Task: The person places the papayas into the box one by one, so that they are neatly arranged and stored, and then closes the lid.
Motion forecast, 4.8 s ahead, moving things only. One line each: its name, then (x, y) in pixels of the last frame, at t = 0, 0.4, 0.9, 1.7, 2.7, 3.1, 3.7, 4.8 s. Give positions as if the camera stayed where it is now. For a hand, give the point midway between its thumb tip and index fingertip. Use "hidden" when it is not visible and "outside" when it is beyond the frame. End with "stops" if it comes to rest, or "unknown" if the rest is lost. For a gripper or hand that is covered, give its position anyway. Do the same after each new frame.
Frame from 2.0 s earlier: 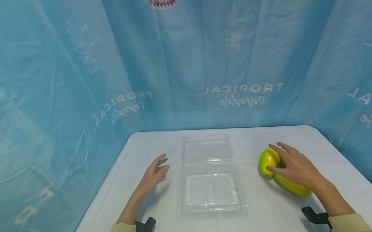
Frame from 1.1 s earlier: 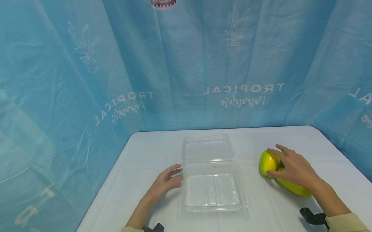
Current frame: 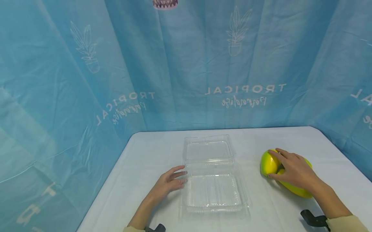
yellow-green papaya: (270, 163) (269, 163) (269, 162) (263, 159) (252, 158) (248, 160) (238, 165) (218, 175)

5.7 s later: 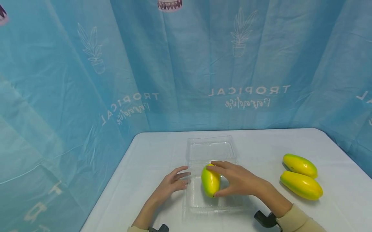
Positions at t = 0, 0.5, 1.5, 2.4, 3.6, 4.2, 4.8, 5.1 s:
yellow-green papaya: (211, 181) (205, 185) (199, 186) stops
right hand: (206, 180) (200, 185) (194, 187) (202, 180) (218, 176) (228, 172) (238, 169) (244, 169)

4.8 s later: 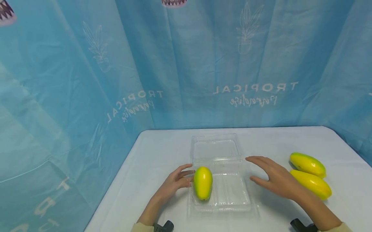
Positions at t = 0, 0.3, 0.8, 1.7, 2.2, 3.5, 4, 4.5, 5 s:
yellow-green papaya: (311, 184) (311, 184) (311, 184) (311, 184) (311, 184) (308, 184) (302, 183) (293, 181) (288, 179)
right hand: (243, 168) (249, 168) (260, 171) (276, 176) (280, 178) (287, 181) (281, 179) (273, 176) (269, 174)

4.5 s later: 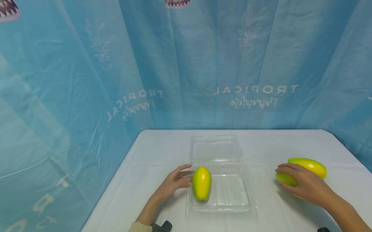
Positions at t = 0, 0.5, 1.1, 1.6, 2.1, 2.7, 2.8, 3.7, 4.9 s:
yellow-green papaya: (293, 182) (288, 180) (280, 178) (274, 174) (270, 172) (267, 170) (267, 170) hidden (252, 167)
right hand: (272, 177) (268, 176) (261, 174) (255, 171) (251, 169) (249, 167) (248, 167) unknown

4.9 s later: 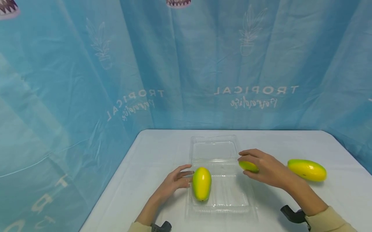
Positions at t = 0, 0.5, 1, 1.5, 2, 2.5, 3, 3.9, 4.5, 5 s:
yellow-green papaya: (254, 168) (248, 169) (243, 169) (237, 170) (233, 171) (229, 175) (228, 177) stops
right hand: (236, 168) (231, 168) (225, 169) (220, 170) (216, 171) (214, 176) (214, 178) stops

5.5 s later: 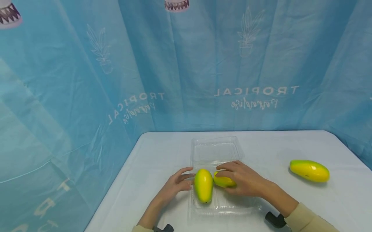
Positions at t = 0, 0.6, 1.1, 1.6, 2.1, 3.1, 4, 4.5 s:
right hand: (216, 183) (220, 177) (227, 171) (234, 167) (239, 165) (255, 164) (265, 165) (272, 163)

